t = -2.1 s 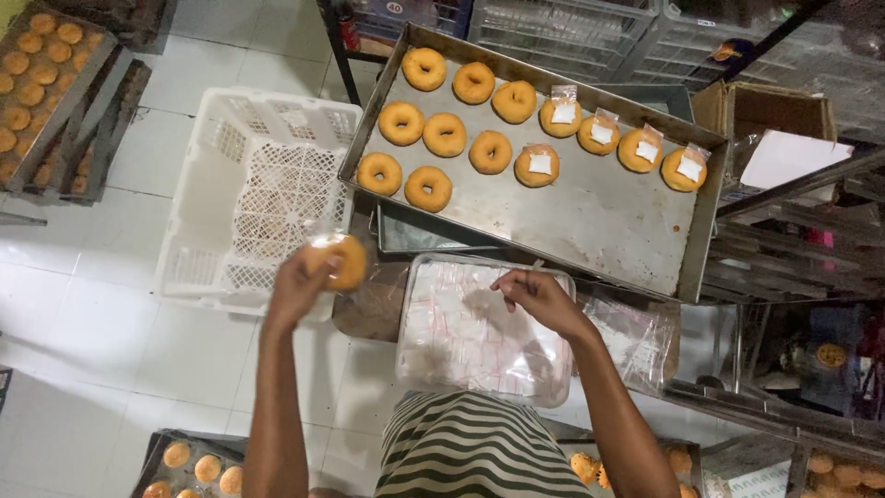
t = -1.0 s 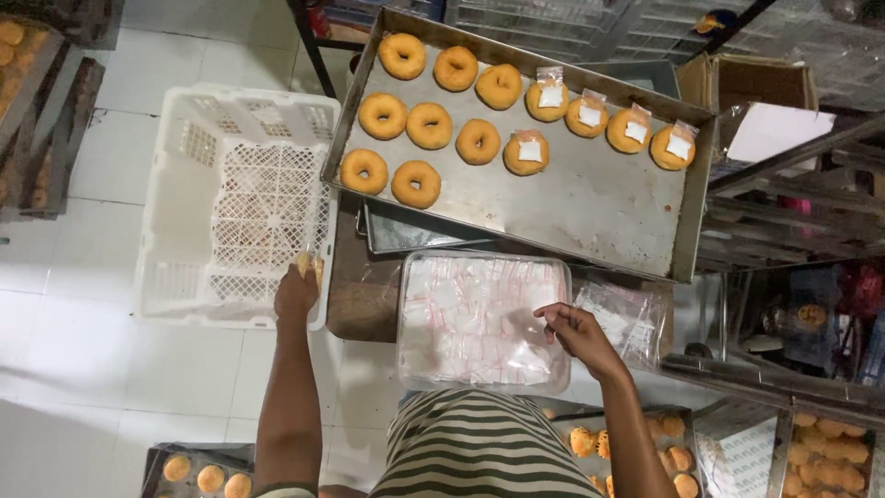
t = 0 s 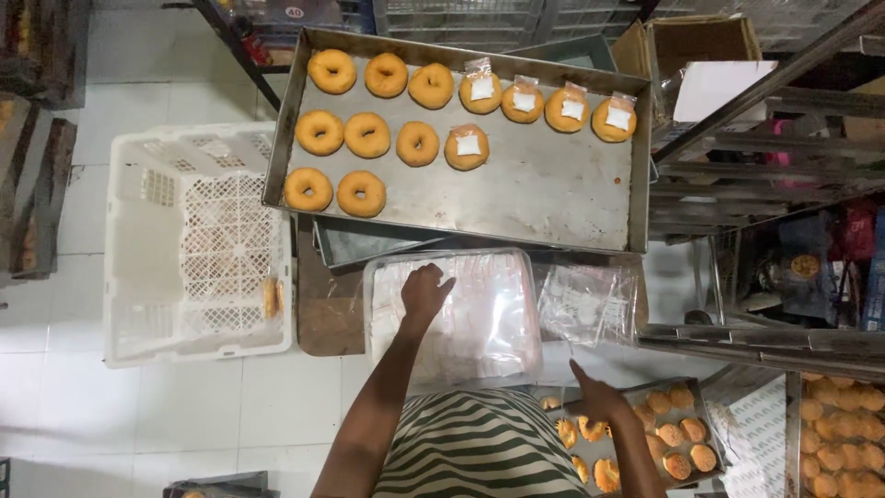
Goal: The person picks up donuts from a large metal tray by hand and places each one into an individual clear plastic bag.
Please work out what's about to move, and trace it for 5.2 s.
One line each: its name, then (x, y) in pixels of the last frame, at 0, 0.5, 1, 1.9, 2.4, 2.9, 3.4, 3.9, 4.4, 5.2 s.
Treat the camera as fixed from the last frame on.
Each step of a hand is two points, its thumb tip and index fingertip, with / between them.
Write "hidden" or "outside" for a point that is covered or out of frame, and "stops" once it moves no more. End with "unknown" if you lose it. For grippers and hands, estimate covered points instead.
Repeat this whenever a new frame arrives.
ring donut with sugar packet: (466, 148) (466, 148) (466, 148) (466, 148) (466, 148) (466, 148) (466, 148) (466, 148) (467, 152) (469, 171)
clear plastic bag: hidden hidden hidden (482, 315) (465, 313) (468, 311) (453, 316) (445, 321) (440, 320) (434, 327)
left hand: (453, 281)/(439, 278) (450, 278)/(455, 272) (458, 287)/(444, 291) (482, 308)/(480, 281) (433, 271)/(463, 275) (450, 288)/(468, 275) (436, 287)/(445, 279) (429, 295)/(437, 292) (421, 300)/(424, 294) (417, 305)/(419, 309)
right hand: (570, 410)/(572, 361) (569, 384)/(567, 381) (564, 373)/(569, 366) (500, 323)/(498, 323) (479, 308)/(477, 298) (464, 301)/(468, 271) (460, 269)/(458, 251) (484, 137)/(493, 132) (467, 132)/(478, 131) (473, 166)/(476, 159)

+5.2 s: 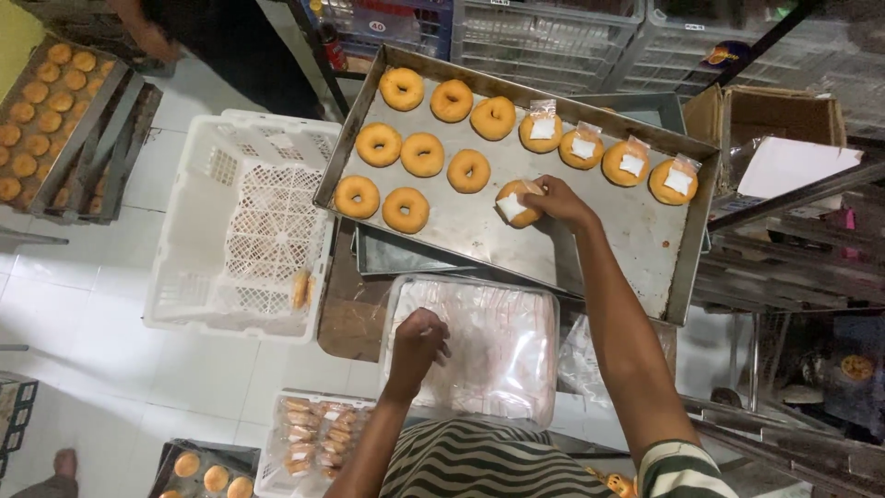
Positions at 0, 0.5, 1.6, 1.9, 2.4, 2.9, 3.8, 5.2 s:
ring donut with sugar packet: (519, 203) (533, 228) (477, 371) (483, 361) (485, 349) (478, 351) (470, 338) (484, 350)
clear plastic bag: (454, 353) (450, 361) (450, 356) (461, 361) (474, 350) (474, 345) (467, 334) (478, 331)
left hand: (442, 328)/(443, 331) (448, 338)/(437, 334) (453, 337)/(444, 327) (458, 335)/(465, 324) (475, 360)/(487, 341) (482, 368)/(494, 351) (489, 381)/(492, 379) (470, 303)/(483, 303)
right hand: (522, 198)/(526, 190) (541, 227)/(536, 215) (488, 367)/(470, 346) (494, 356)/(480, 340) (498, 348)/(480, 337) (488, 353)/(471, 348) (484, 348)/(471, 335) (496, 371)/(496, 294)

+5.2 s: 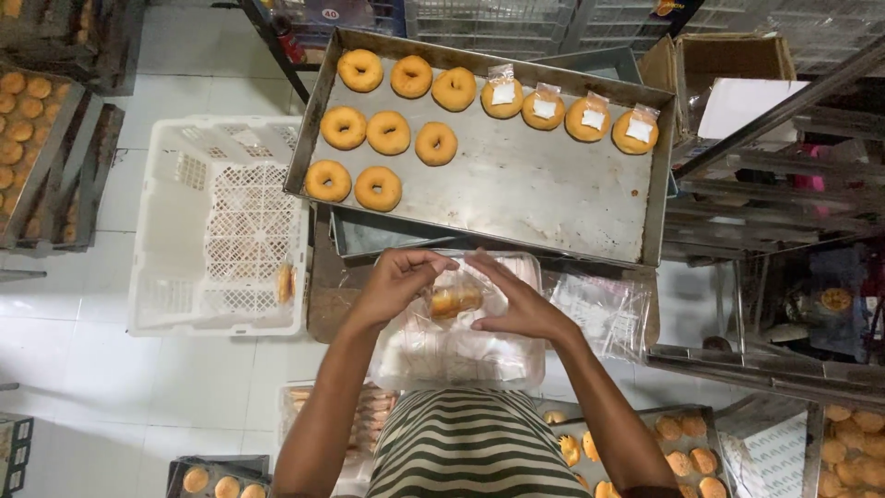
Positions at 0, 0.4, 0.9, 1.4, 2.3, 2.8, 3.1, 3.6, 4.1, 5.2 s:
clear plastic bag: (451, 292) (443, 286) (448, 270) (443, 272) (446, 275) (443, 283) (445, 288) (448, 299) (458, 300) (437, 297)
left hand: (440, 265)/(453, 265) (425, 238)/(447, 243) (433, 272)/(427, 236) (411, 273)/(427, 253) (404, 268)/(416, 231) (388, 256)/(416, 226) (403, 261)/(428, 232) (430, 278)/(449, 255) (422, 277)/(449, 251) (375, 261)/(407, 233)
right hand: (475, 331)/(466, 256) (458, 316)/(451, 285) (465, 281)/(461, 258) (467, 263)/(481, 243) (505, 244)/(504, 247) (497, 239)/(492, 238) (470, 255)/(469, 241) (453, 256)/(452, 246) (508, 206)/(504, 208) (472, 269)/(455, 263)

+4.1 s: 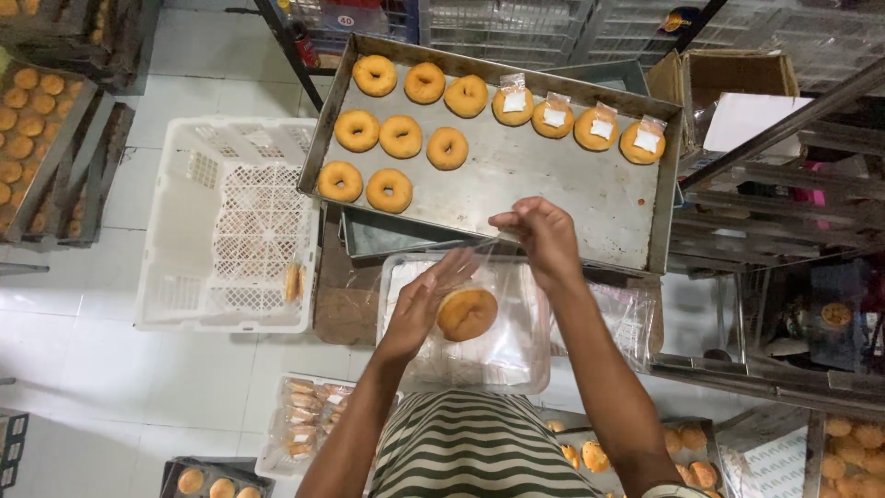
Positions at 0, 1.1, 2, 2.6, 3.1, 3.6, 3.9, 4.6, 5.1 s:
ring donut with sugar packet: (466, 313) (446, 304) (465, 302) (468, 304) (476, 294) (468, 308) (456, 297) (445, 319) (284, 258)
clear plastic bag: (466, 299) (446, 296) (465, 298) (468, 298) (476, 288) (472, 295) (458, 286) (447, 309) (282, 251)
left hand: (432, 275)/(459, 251) (387, 257)/(419, 231) (416, 293)/(432, 273) (401, 313)/(421, 309) (437, 290)/(412, 273) (467, 321)/(473, 296) (457, 310)/(454, 286) (438, 338)/(449, 295) (282, 273)/(277, 249)
right hand: (517, 208)/(513, 210) (482, 269)/(464, 263) (515, 266)/(494, 249) (527, 262)/(525, 276) (515, 266)/(525, 279) (508, 255)/(483, 229) (490, 265)/(491, 265) (468, 277)/(471, 285) (490, 285)/(478, 286)

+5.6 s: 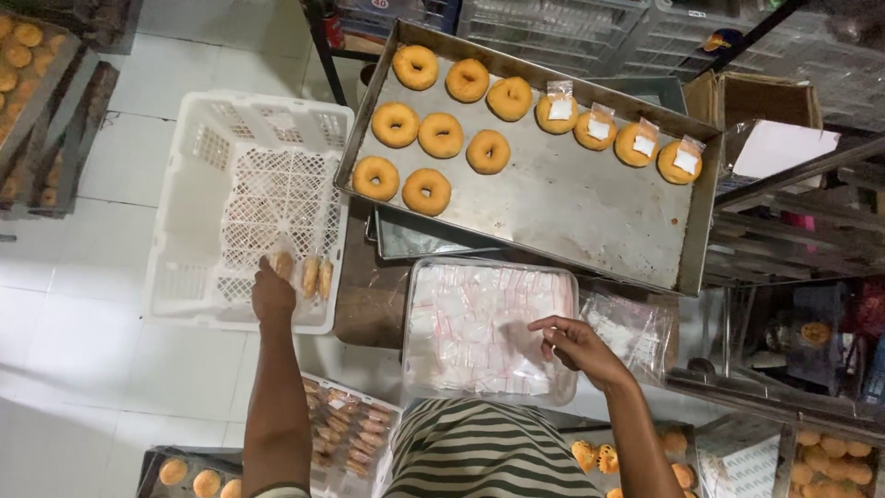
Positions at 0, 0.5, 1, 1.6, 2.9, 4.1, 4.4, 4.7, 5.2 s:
clear plastic bag: hidden hidden hidden hidden (627, 343) (536, 316) (525, 318) (527, 304) (525, 321)
left hand: (278, 278)/(260, 257) (304, 299)/(278, 268) (447, 302)/(448, 290) (493, 309)/(486, 285) (516, 297)/(505, 305) (504, 284)/(486, 292) (502, 271)/(521, 289) (506, 295)/(523, 284) (519, 301)/(527, 295)
right hand: (545, 331)/(530, 331) (552, 339)/(537, 342) (589, 340)/(565, 345) (573, 403)/(620, 374) (620, 369)/(633, 369) (577, 309)/(581, 304) (543, 323)/(546, 316) (536, 321)/(546, 296) (539, 309)/(539, 295)

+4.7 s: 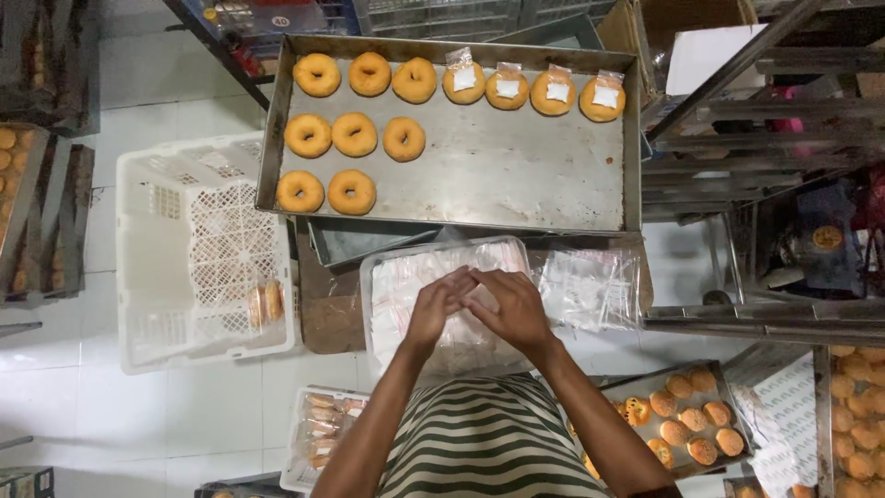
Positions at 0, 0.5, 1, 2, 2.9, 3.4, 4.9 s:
ring donut with sugar packet: (602, 100) (602, 100) (602, 100) (595, 116) (565, 163) (566, 164) (461, 306)
clear plastic bag: (463, 288) (467, 304) (465, 313) (460, 310) (450, 319) (440, 320) (442, 309)
left hand: (446, 283)/(465, 268) (461, 285)/(471, 278) (449, 294)/(453, 294) (444, 291)/(449, 285) (432, 299)/(439, 296) (427, 303)/(423, 304) (438, 285)/(440, 271)
right hand: (466, 303)/(472, 276) (473, 289)/(472, 275) (608, 129)/(613, 131) (599, 118)/(595, 131) (579, 156)/(586, 161) (568, 160)/(581, 155) (479, 299)/(457, 292)

